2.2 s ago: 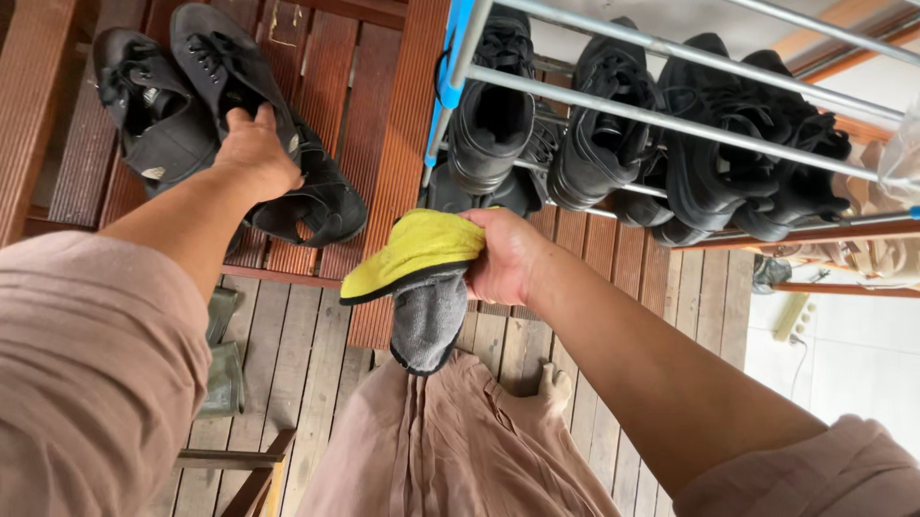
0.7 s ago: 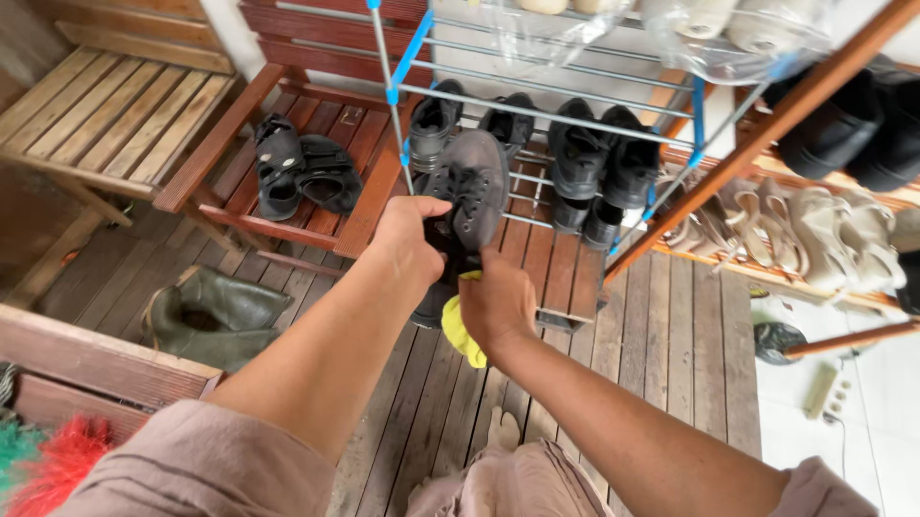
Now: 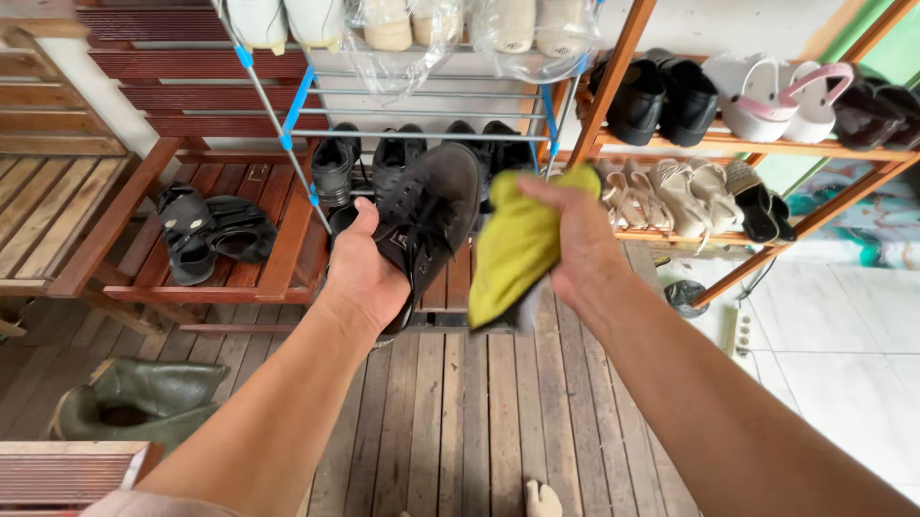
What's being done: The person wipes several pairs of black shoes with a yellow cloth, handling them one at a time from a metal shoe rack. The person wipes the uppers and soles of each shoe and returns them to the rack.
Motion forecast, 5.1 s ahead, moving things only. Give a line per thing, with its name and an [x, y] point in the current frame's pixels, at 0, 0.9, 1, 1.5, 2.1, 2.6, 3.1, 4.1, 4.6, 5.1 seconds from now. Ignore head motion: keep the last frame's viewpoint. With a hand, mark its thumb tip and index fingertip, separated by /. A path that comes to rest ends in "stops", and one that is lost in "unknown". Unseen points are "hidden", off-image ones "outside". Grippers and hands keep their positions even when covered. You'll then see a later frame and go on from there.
yellow and grey cloth: [517, 247] [488, 209] [547, 162] [612, 197] [643, 209] [622, 272] [594, 320] [462, 285] [464, 199] [496, 122]
black canvas sneaker: [420, 223] [517, 181] [479, 217] [499, 214] [433, 190] [451, 228] [417, 195] [375, 119] [366, 209] [478, 282]
left hand: [365, 195]/[415, 185] [426, 158]/[479, 152] [420, 161]/[483, 161] [443, 152]/[490, 166] [495, 199]/[460, 255] [443, 193]/[458, 202] [351, 167]/[401, 151] [331, 147]/[352, 107] [502, 212]/[482, 200] [482, 267]/[477, 246]
right hand: [520, 174]/[513, 177] [508, 252]/[497, 187] [580, 194]/[571, 134] [625, 222]/[632, 172] [626, 213]/[634, 166] [605, 249]/[606, 218] [588, 289]/[576, 265] [486, 329]/[469, 273] [501, 229]/[497, 155] [515, 183]/[518, 103]

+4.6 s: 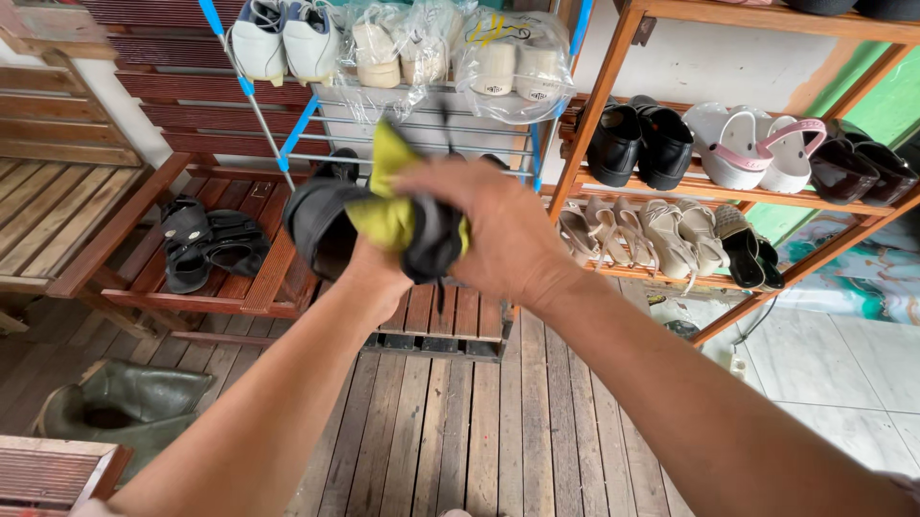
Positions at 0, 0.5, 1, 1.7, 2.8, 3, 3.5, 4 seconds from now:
yellow and grey cloth: [407, 215] [429, 149] [473, 237] [521, 210] [561, 125] [453, 204] [454, 159] [484, 199]
black canvas sneaker: [331, 223] [436, 299] [451, 309] [456, 292] [436, 245] [459, 251] [443, 293] [453, 302]
left hand: [454, 232]/[442, 222] [440, 284]/[438, 265] [439, 300]/[450, 302] [424, 282]/[413, 305] [415, 234]/[414, 215] [420, 228]/[434, 203] [419, 232]/[443, 208] [432, 247]/[457, 232]
right hand: [442, 245]/[436, 178] [450, 202]/[446, 133] [481, 258]/[499, 212] [500, 233]/[538, 213] [524, 180]/[517, 154] [503, 190]/[476, 192] [481, 213]/[485, 161] [502, 226]/[491, 167]

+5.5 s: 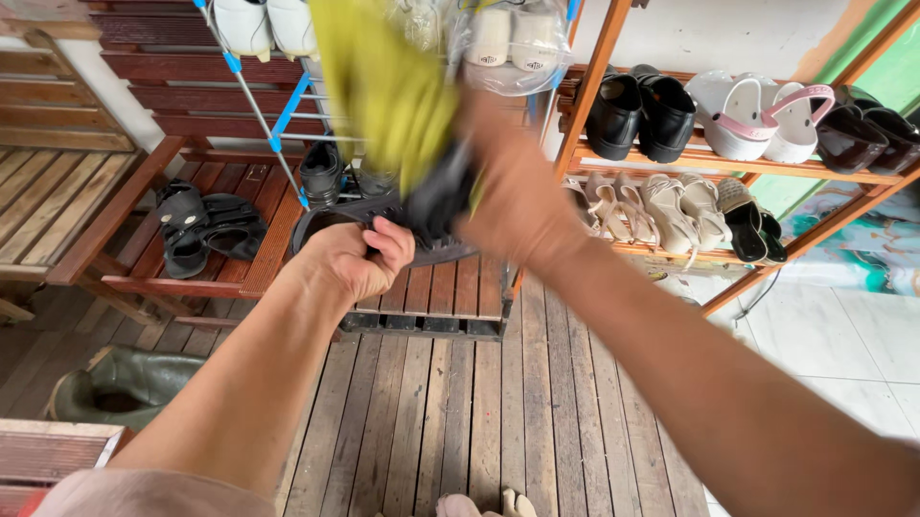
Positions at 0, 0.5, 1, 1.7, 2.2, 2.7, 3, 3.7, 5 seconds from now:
yellow and grey cloth: [402, 122] [659, 17] [621, 58] [680, 28] [550, 102] [617, 65] [483, 231] [655, 289] [911, 219]
black canvas sneaker: [377, 227] [426, 216] [421, 179] [455, 191] [392, 201] [440, 203] [424, 197] [616, 219] [826, 247]
left hand: [388, 234]/[399, 231] [396, 229]/[393, 216] [393, 198]/[386, 191] [426, 201]/[422, 195] [407, 218]/[416, 242] [415, 176]/[401, 193] [464, 193]/[457, 187] [650, 214]/[646, 208] [812, 199]/[863, 191]
right hand: [466, 208]/[461, 131] outside [619, 66]/[647, 50] [613, 62]/[667, 44] [523, 158]/[543, 104] [584, 112]/[608, 78] [513, 256]/[523, 248] [613, 282]/[600, 253] outside

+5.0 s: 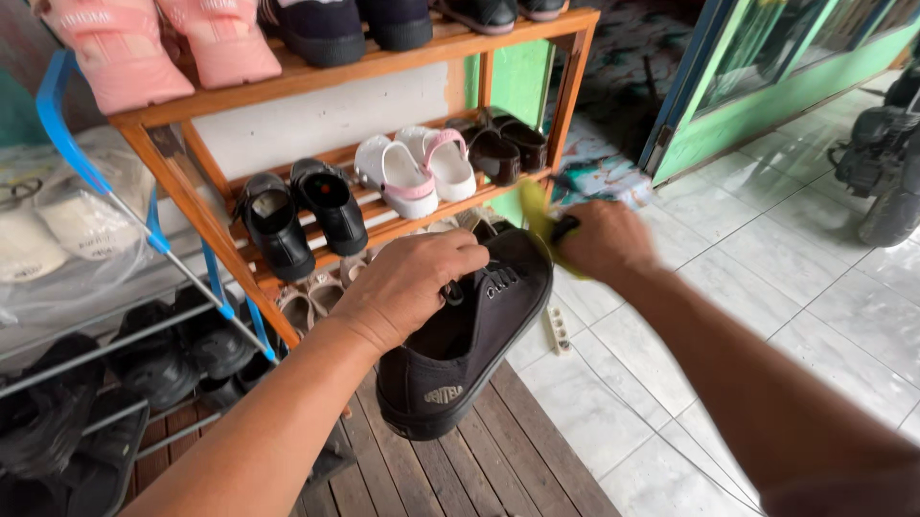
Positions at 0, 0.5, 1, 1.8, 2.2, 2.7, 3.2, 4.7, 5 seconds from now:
yellow and grey cloth: [548, 227] [599, 230] [544, 256] [493, 291] [350, 231] [364, 358] outside [215, 330] [207, 363]
black canvas sneaker: [467, 323] [448, 296] [389, 265] [336, 284] [303, 340] [195, 425] [113, 510] [197, 294] [181, 295]
left hand: [438, 280]/[467, 260] [413, 257]/[442, 230] [339, 230]/[352, 201] [272, 247]/[271, 232] [264, 291]/[265, 299] [161, 426]/[166, 433] outside/[35, 506] [157, 347]/[150, 287] [160, 379]/[158, 325]
right hand: [558, 235]/[568, 231] [579, 209]/[587, 201] [510, 193]/[522, 183] [458, 260]/[471, 251] [344, 283]/[343, 202] [339, 349]/[360, 324] outside [189, 275]/[224, 276] [188, 318]/[238, 311]

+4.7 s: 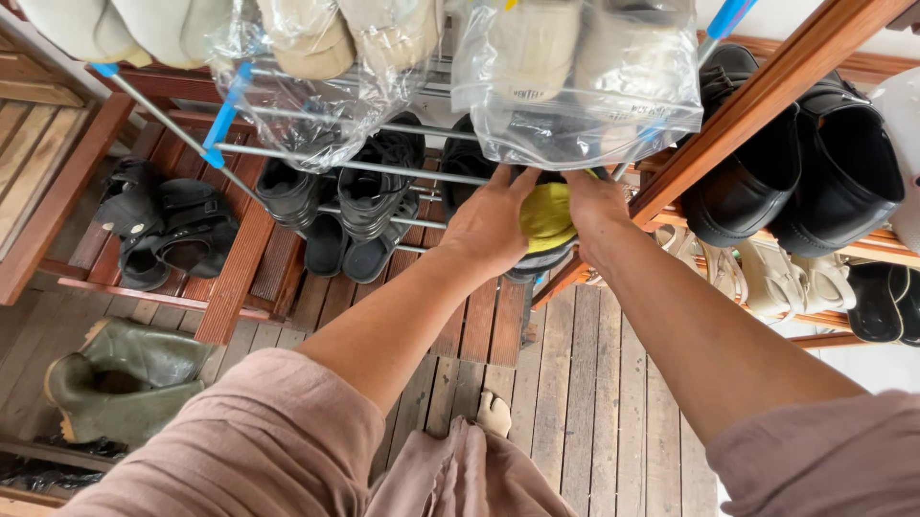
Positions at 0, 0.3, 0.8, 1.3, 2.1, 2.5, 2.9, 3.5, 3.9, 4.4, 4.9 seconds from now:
yellow and grey cloth: [545, 223] [524, 257] [364, 324] [154, 274] [157, 258] [172, 303] [291, 432] [356, 507] outside [908, 506] outside
black canvas sneaker: [546, 169] [537, 135] stops
black canvas sneaker: [128, 198] [128, 198] [128, 198] [128, 198] [88, 186] [102, 249] [239, 326] [345, 339] [492, 392] [674, 384] [695, 379]
left hand: [511, 229]/[535, 154] [492, 257]/[510, 195] [328, 286]/[338, 281] [125, 266]/[132, 246] [107, 231]/[88, 205] [103, 313]/[102, 291] [189, 429]/[201, 411] [344, 374]/[340, 369] [437, 377]/[470, 354] [692, 357]/[750, 341] [661, 360]/[736, 354]
right hand: [567, 154]/[580, 162] [541, 205]/[572, 212] [341, 272]/[343, 284] [122, 236]/[140, 244] [147, 227]/[159, 238] [116, 269]/[161, 284] [256, 380]/[267, 389] [356, 442]/[367, 424] [471, 516]/[495, 461] outside outside

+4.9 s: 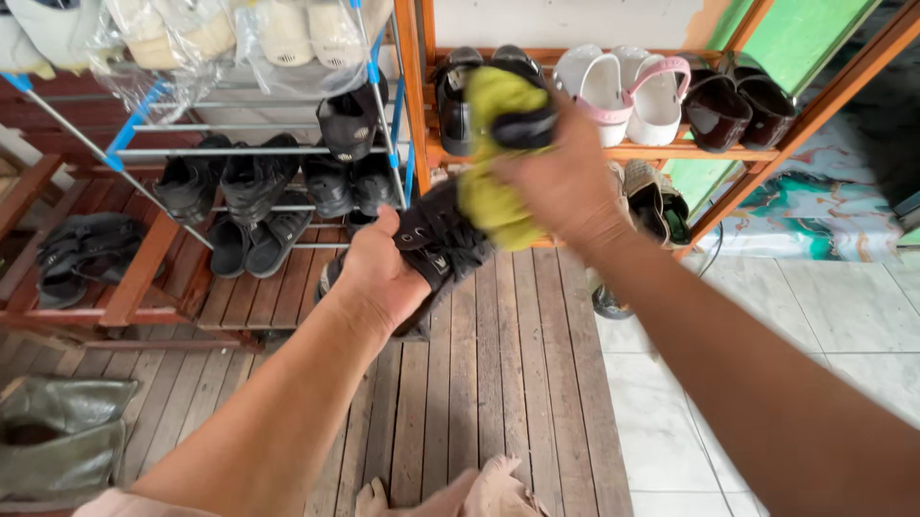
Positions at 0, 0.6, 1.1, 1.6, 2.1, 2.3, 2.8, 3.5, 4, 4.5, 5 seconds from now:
yellow and grey cloth: [506, 151] [478, 140] [463, 127] [402, 123] [458, 132] [243, 192] [315, 204] [506, 245] [401, 317] [393, 245] [392, 173]
black canvas sneaker: [436, 237] [374, 212] [366, 198] [318, 218] [304, 184] [261, 227] [250, 210] [296, 138] [281, 105] [352, 136] [332, 156]
left hand: [390, 211]/[436, 203] [308, 194]/[374, 186] [332, 180]/[362, 172] [389, 211]/[388, 208] [370, 222]/[338, 217] [384, 211]/[365, 176] [351, 200]/[346, 197] [211, 141]/[262, 128] [224, 115]/[253, 92] [304, 142]/[320, 135] [366, 140]/[404, 159]
right hand: [497, 174]/[512, 115] [475, 181]/[491, 114] [453, 159]/[466, 89] [397, 163]/[415, 96] [461, 136]/[461, 96] [349, 241]/[258, 186] [375, 241]/[314, 177] [511, 217]/[522, 224] [399, 265]/[410, 267] [364, 232]/[391, 189] [403, 187]/[407, 168]

